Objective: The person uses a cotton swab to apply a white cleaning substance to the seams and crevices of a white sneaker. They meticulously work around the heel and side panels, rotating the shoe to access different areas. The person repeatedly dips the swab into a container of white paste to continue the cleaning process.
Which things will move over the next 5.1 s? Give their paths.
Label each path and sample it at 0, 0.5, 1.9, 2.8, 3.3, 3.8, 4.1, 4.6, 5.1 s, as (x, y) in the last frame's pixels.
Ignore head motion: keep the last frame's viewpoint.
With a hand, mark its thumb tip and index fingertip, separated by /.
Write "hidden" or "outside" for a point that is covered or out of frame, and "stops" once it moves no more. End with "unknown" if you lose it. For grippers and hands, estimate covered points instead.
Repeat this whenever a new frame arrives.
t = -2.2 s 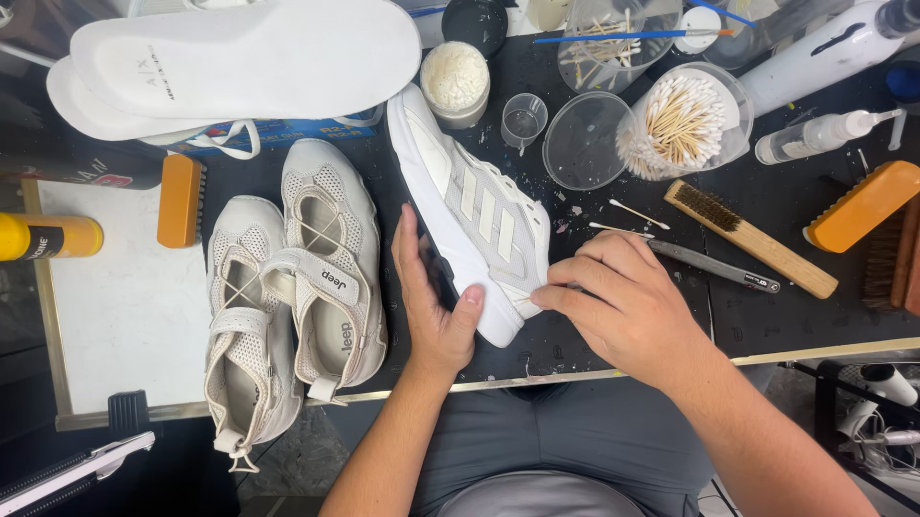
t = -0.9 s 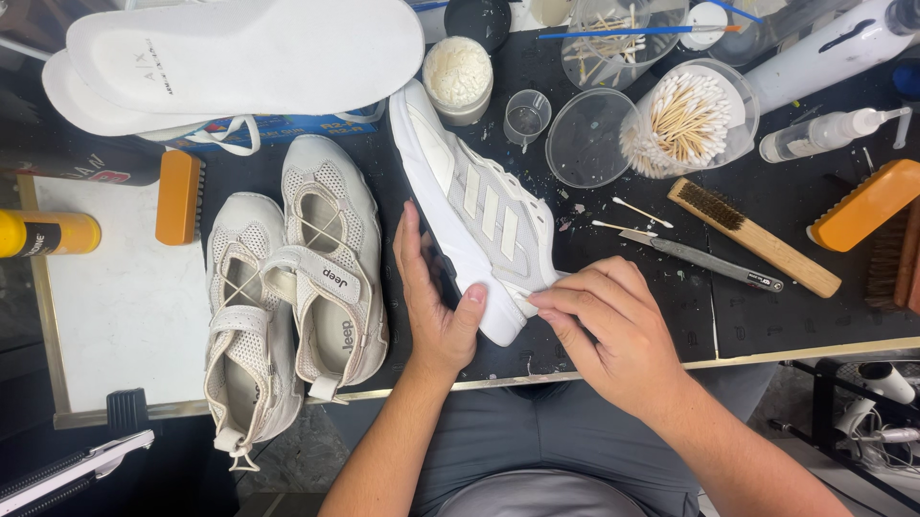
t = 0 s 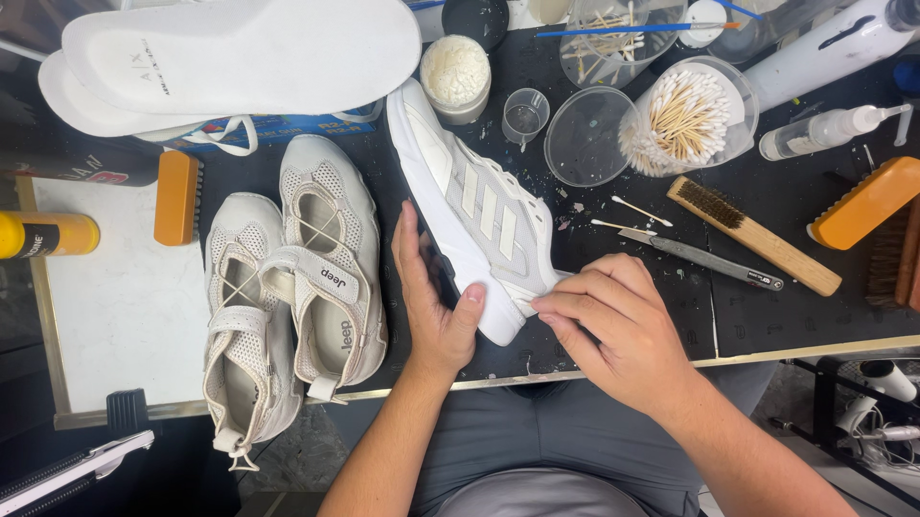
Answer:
white three-striped sneaker: (474, 214) (474, 213) (475, 214) (458, 223) (462, 220) stops
wooden cotton swab: (529, 302) (528, 300) (529, 303) (661, 217) (554, 119) (527, 82) (510, 59) (481, 20) (462, 58)
left hand: (482, 286)/(404, 206) (485, 285)/(404, 205) (482, 285)/(404, 205) (444, 292)/(388, 215) stops
right hand: (546, 319)/(542, 303) (544, 320)/(541, 302) (544, 323)/(540, 305) (660, 217)/(674, 205) (561, 126)/(561, 115) (486, 62)/(479, 49) (467, 63)/(460, 52) (483, 38)/(493, 26) (472, 67)/(475, 58)

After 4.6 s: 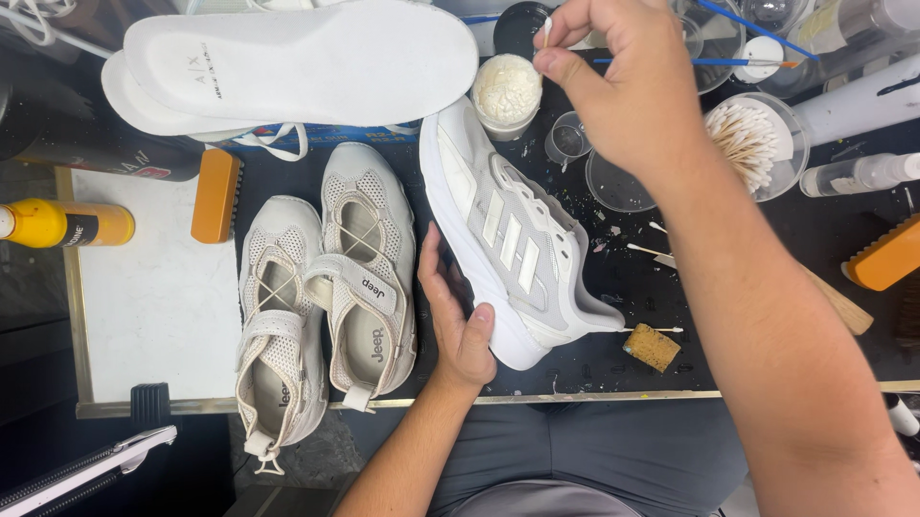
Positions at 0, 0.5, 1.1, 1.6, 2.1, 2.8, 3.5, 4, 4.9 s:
wooden cotton swab: (545, 43) (515, 76) (511, 81) (624, 266) (580, 330) (576, 333) (578, 336) (577, 337) (564, 341)
right hand: (545, 60)/(556, 49) (524, 86)/(528, 77) (522, 90)/(526, 81) (627, 266)/(642, 248) (582, 337)/(591, 322) (578, 338)/(583, 326) (579, 343)/(584, 333) (580, 342)/(585, 333) (564, 356)/(570, 337)

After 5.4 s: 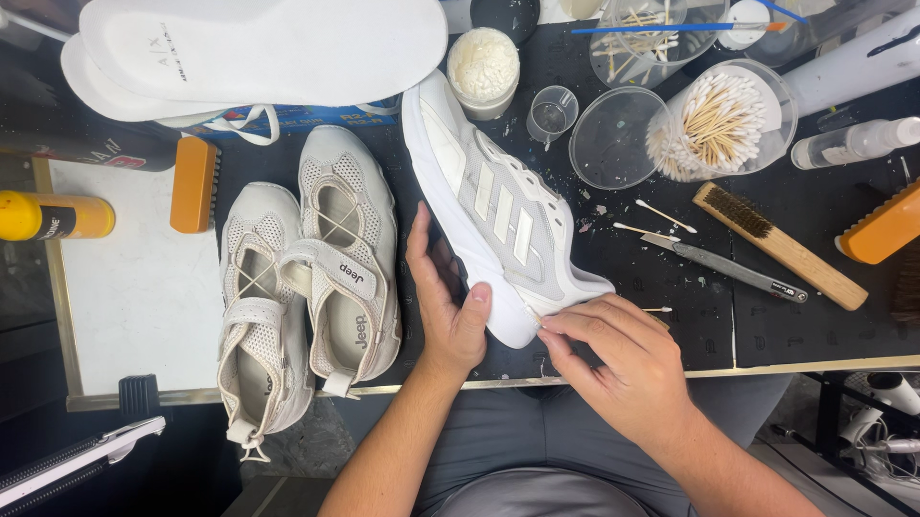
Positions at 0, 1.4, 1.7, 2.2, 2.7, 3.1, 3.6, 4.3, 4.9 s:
white three-striped sneaker: (489, 210) (489, 209) (490, 209) (490, 209) (496, 210) (490, 210) (483, 214) (480, 211) (461, 228)
wooden cotton swab: (546, 323) (548, 322) (556, 328) (595, 335) (623, 295) (611, 304) (605, 310) (601, 312) (586, 166)
left hand: (486, 286)/(422, 210) (486, 286)/(422, 210) (488, 285)/(423, 209) (491, 284)/(424, 209) (495, 298)/(509, 258) (537, 323)/(505, 267) (488, 280)/(487, 267) (472, 274)/(483, 259) (445, 296)/(451, 274)
right hand: (547, 335)/(550, 321) (549, 335)/(552, 318) (557, 337)/(560, 323) (593, 345)/(594, 327) (633, 314)/(632, 293) (619, 324)/(621, 310) (614, 330)/(614, 317) (610, 332)/(611, 319) (599, 181)/(598, 167)

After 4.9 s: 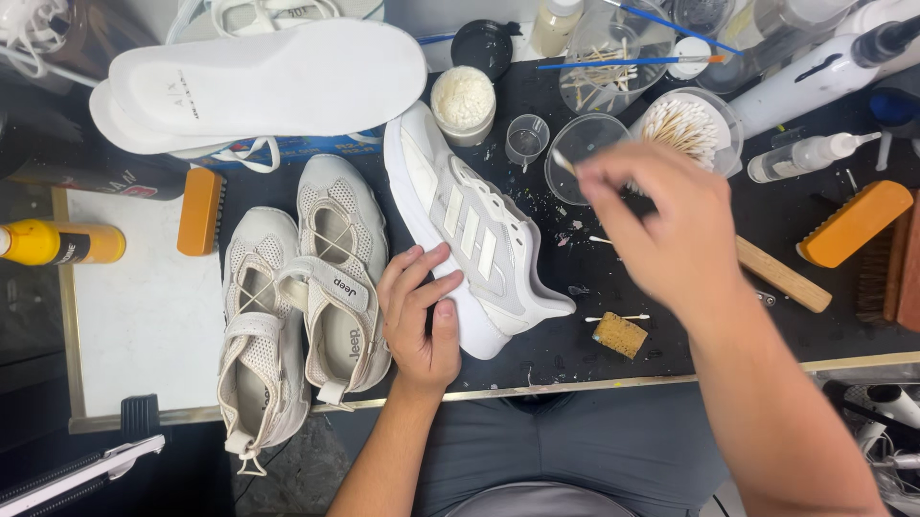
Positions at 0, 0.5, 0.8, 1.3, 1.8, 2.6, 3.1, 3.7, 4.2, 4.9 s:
white three-striped sneaker: (466, 233) (480, 228) (460, 232) (483, 228) (489, 226) (491, 221) (491, 223) (498, 221) stops
wooden cotton swab: (581, 174) (497, 19) (491, 47) stops
wooden cotton swab: hidden hidden hidden hidden (750, 139) (729, 208) (611, 145) (498, 73) (538, 79) (538, 71)
left hand: (450, 296)/(457, 276) (436, 300)/(449, 303) (424, 310)/(437, 311) (453, 304)/(458, 306) (515, 325)/(469, 281) (480, 294)/(475, 273) (467, 294)/(462, 292) (480, 291)/(472, 290) stops
right hand: (595, 188)/(593, 175) (508, 20)/(502, 6) (669, 48)/(673, 25) (715, 142)/(722, 127) (751, 138)/(766, 133) (743, 211)/(795, 189) (618, 144)/(635, 138) (492, 72)/(506, 68) (529, 80)/(546, 72) (530, 74)/(544, 65)

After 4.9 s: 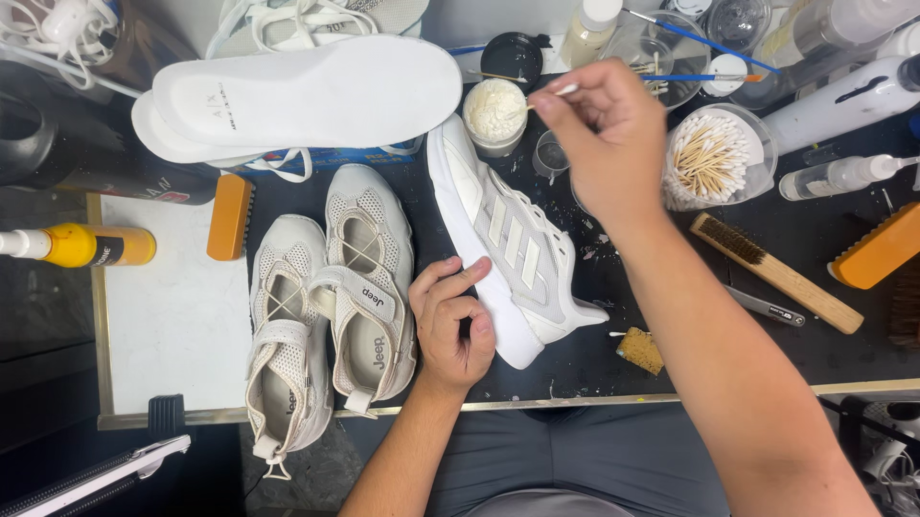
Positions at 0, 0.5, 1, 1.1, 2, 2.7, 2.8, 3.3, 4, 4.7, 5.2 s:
wooden cotton swab: (546, 99) (581, 323) (570, 322) (570, 322) (569, 323) (562, 321) (561, 322) (563, 320) stops
right hand: (539, 102)/(552, 94) (587, 328)/(592, 312) (571, 328)/(580, 313) (571, 330)/(580, 314) (569, 325)/(577, 315) (577, 325)/(578, 321) (576, 324)/(577, 322) (575, 325)/(578, 320) (574, 325)/(577, 320) (574, 319)/(576, 315) (581, 322)/(581, 317)

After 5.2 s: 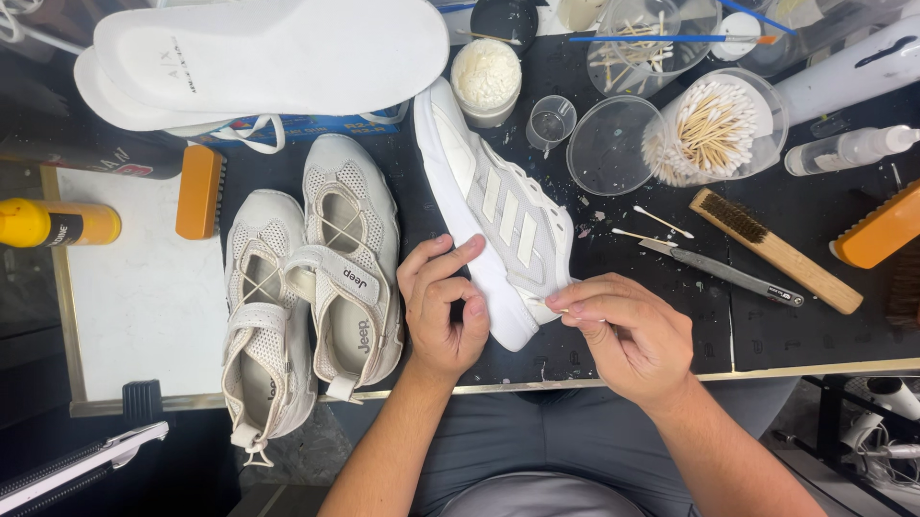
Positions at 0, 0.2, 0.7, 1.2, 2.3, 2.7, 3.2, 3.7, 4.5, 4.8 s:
wooden cotton swab: (561, 309) (556, 305) (553, 305) (581, 311) (502, 71) (502, 72) (600, 232) (572, 308) stops
right hand: (573, 308)/(574, 303) (570, 304)/(571, 298) (564, 303)/(568, 299) (583, 311)/(583, 303) (494, 74)/(503, 62) (498, 75)/(505, 65) (610, 232)/(618, 215) (586, 304)/(582, 296) (579, 316)/(582, 312) (580, 318)/(582, 313)

